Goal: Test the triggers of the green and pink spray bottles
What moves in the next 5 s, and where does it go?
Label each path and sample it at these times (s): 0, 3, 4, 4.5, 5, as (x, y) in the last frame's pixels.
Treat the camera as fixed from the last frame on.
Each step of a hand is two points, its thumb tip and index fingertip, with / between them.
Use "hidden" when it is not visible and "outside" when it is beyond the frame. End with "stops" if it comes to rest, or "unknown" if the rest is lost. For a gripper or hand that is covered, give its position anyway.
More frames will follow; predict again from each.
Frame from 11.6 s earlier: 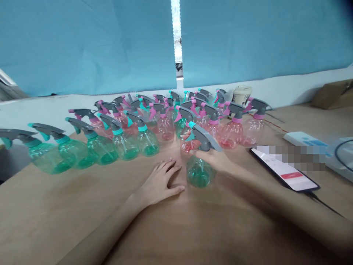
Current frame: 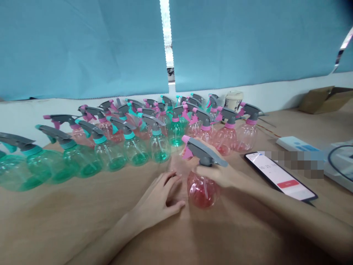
right hand: (198, 169)/(192, 158) (199, 169)/(195, 162) (199, 168)/(191, 154) (192, 166)/(190, 165) (193, 166)/(189, 163)

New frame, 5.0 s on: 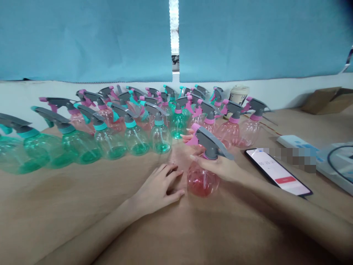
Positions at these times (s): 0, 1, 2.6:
right hand: (194, 157)/(191, 154) (200, 159)/(191, 148) (198, 157)/(204, 162)

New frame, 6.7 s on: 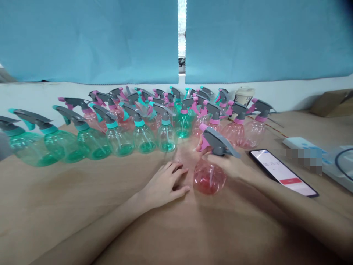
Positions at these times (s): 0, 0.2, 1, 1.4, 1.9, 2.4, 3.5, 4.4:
pink spray bottle: (211, 169) (209, 169) (197, 155) (192, 149) (188, 136) (187, 134) stops
pink spray bottle: (214, 127) (214, 127) (214, 127) (214, 127) (214, 127) (214, 127) (211, 130) (212, 171)
left hand: (188, 189)/(188, 171) (188, 189)/(188, 171) (188, 188)/(188, 172) (182, 180)/(184, 171) (181, 180)/(185, 172) (182, 180)/(185, 172) (201, 168)/(204, 162) (215, 190)/(204, 155)

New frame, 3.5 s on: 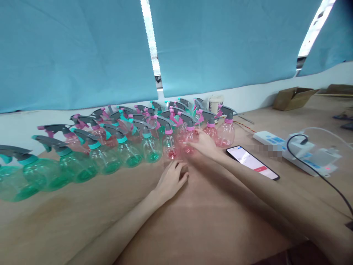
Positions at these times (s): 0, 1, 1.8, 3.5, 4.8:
pink spray bottle: (190, 138) (189, 175) (185, 178) (181, 170) (175, 183)
left hand: (186, 174)/(188, 168) (196, 191)/(184, 161) (178, 202)/(176, 181) (173, 194)/(173, 180) (184, 210)/(175, 175)
right hand: (187, 142)/(195, 130) (185, 178)/(185, 157) (184, 164)/(180, 163) (179, 159)/(179, 159) (174, 172)/(170, 172)

